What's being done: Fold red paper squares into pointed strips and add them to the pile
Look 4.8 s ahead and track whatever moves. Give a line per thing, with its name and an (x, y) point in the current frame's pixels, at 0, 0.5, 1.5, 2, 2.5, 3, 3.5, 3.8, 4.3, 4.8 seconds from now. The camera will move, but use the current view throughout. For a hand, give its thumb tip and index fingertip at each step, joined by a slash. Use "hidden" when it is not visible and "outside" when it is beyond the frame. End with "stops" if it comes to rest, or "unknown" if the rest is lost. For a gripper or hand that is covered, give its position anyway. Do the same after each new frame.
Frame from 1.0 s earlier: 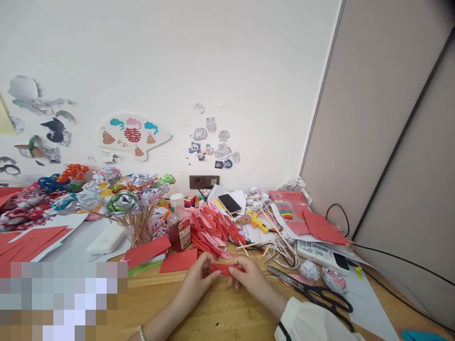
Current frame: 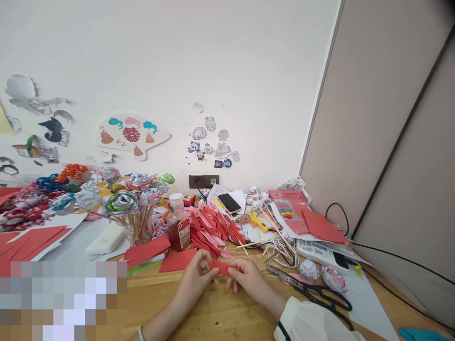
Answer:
folded red paper strip: (223, 268) (223, 274) (223, 273) (223, 273) (224, 279) (224, 274) (221, 265) (232, 237) hidden hidden
red paper piece: (178, 260) (178, 260) (178, 260) (178, 260) (178, 260) (178, 260) (178, 260) (178, 260) (190, 257) (192, 260)
left hand: (223, 267)/(213, 263) (226, 271)/(220, 273) (223, 268)/(219, 270) (221, 268)/(216, 274) (223, 277)/(218, 286) (221, 273)/(211, 282) (212, 259)/(200, 273) (192, 263)/(188, 261) (184, 265)/(185, 271) (181, 258)/(186, 257)
right hand: (226, 267)/(228, 275) (225, 270)/(228, 283) (225, 272)/(223, 271) (228, 270)/(226, 275) (222, 280)/(227, 278) (230, 271)/(234, 280) (234, 261)/(241, 265) (244, 237)/(242, 245) (238, 251)/(233, 252) (238, 253)/(233, 256)

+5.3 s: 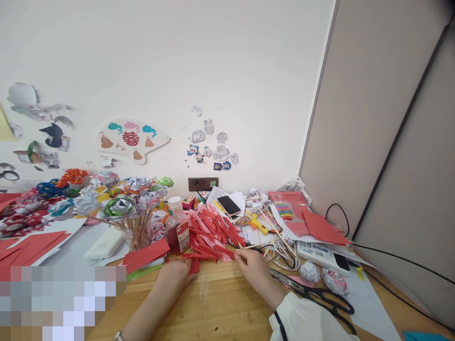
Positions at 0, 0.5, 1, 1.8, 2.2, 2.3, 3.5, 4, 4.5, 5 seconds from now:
red paper piece: (191, 260) (191, 263) (191, 258) (195, 256) (223, 286) (223, 286) (216, 279) stops
left hand: (191, 272)/(187, 268) (179, 266)/(183, 268) (185, 258)/(190, 254) (189, 252)/(189, 255) (226, 285)/(218, 293) (227, 286)/(218, 294) (226, 305)/(228, 288) (222, 305)/(227, 287) (218, 310)/(221, 292) (213, 288)/(213, 272)
right hand: (238, 255)/(235, 262) (238, 256)/(235, 263) (239, 257)/(235, 262) (237, 257)/(232, 261) (223, 288)/(225, 289) (225, 288)/(228, 290) (230, 283)/(231, 284) (231, 282)/(230, 281) (239, 284)/(239, 277) (238, 284)/(235, 280)

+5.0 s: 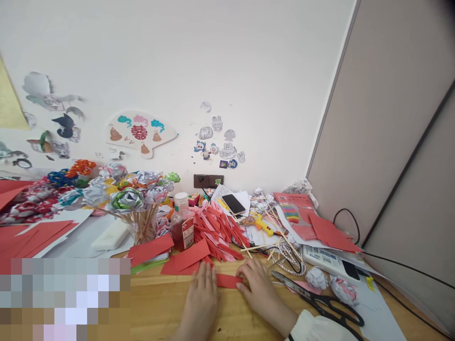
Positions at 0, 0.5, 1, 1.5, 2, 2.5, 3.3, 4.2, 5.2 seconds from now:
red paper piece: (226, 281) (233, 286) (227, 286) (227, 283) (227, 282) (227, 278) (227, 279) (237, 294) (230, 285)
left hand: (215, 286)/(215, 270) (229, 284)/(229, 287) (223, 306)/(229, 313) (228, 301)/(224, 302) (223, 292)/(225, 298) (224, 292)/(223, 296) (222, 291)/(220, 287) (223, 307)/(242, 312) (227, 296)/(227, 302)
right hand: (240, 284)/(238, 279) (239, 276)/(231, 279) (233, 304)/(231, 304) (229, 297)/(231, 294) (231, 292)/(231, 292) (232, 301)/(229, 307) (235, 316)/(230, 312) (245, 283)/(241, 270) (236, 296)/(235, 297)

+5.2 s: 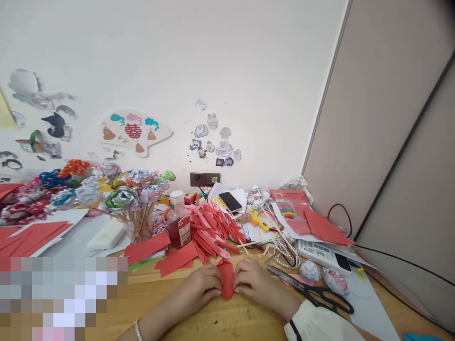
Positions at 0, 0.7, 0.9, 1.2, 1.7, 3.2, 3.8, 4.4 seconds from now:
red paper piece: (227, 280) (226, 274) (226, 273) (226, 273) (226, 271) (229, 273) stops
left hand: (224, 291)/(224, 297) (221, 281)/(221, 288) (223, 281)/(221, 287) (226, 283)/(222, 285) (223, 283)/(221, 284) (215, 278)/(221, 279) (214, 278)/(224, 267) (223, 279)/(219, 283)
right hand: (232, 291)/(231, 292) (229, 281)/(230, 282) (228, 280)/(230, 281) (228, 280)/(231, 280) (229, 291)/(225, 295) (239, 285)/(244, 281) (243, 282)/(241, 284) (245, 277)/(243, 281)

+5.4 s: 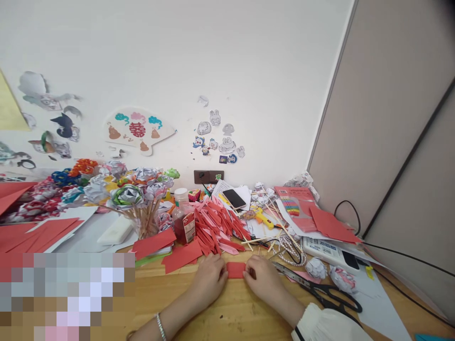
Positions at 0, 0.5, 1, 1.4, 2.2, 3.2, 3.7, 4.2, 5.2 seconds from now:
left hand: (224, 270)/(225, 277) (225, 270)/(225, 275) (217, 268)/(216, 272) (221, 276)/(221, 284) (220, 275)/(227, 273) (229, 284)/(234, 290) (227, 294)/(239, 292) (227, 298)/(234, 299) (223, 298)/(243, 293)
right hand: (248, 271)/(247, 276) (236, 276)/(236, 275) (252, 277)/(243, 281) (254, 278)/(242, 280) (252, 273)/(242, 275) (235, 281)/(234, 282) (238, 280)/(235, 281) (234, 281)/(235, 278) (233, 280)/(233, 270)

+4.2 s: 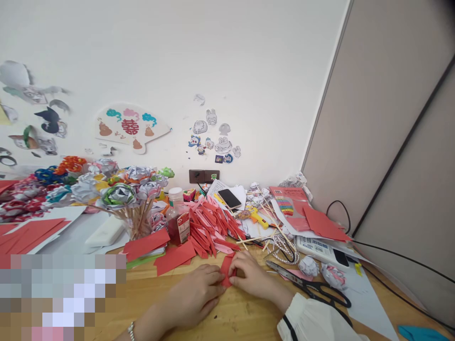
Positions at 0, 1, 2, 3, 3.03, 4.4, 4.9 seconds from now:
left hand: (221, 298)/(229, 299) (218, 299)/(237, 293) (218, 300)/(237, 299) (216, 276)/(217, 282) (217, 277)/(217, 282) (214, 270)/(216, 275) (211, 270)/(211, 271)
right hand: (229, 281)/(230, 278) (228, 280)/(228, 270) (238, 251)/(236, 250) (237, 282)/(240, 277) (237, 280)/(239, 277) (236, 268)/(236, 272) (246, 274)/(236, 278)

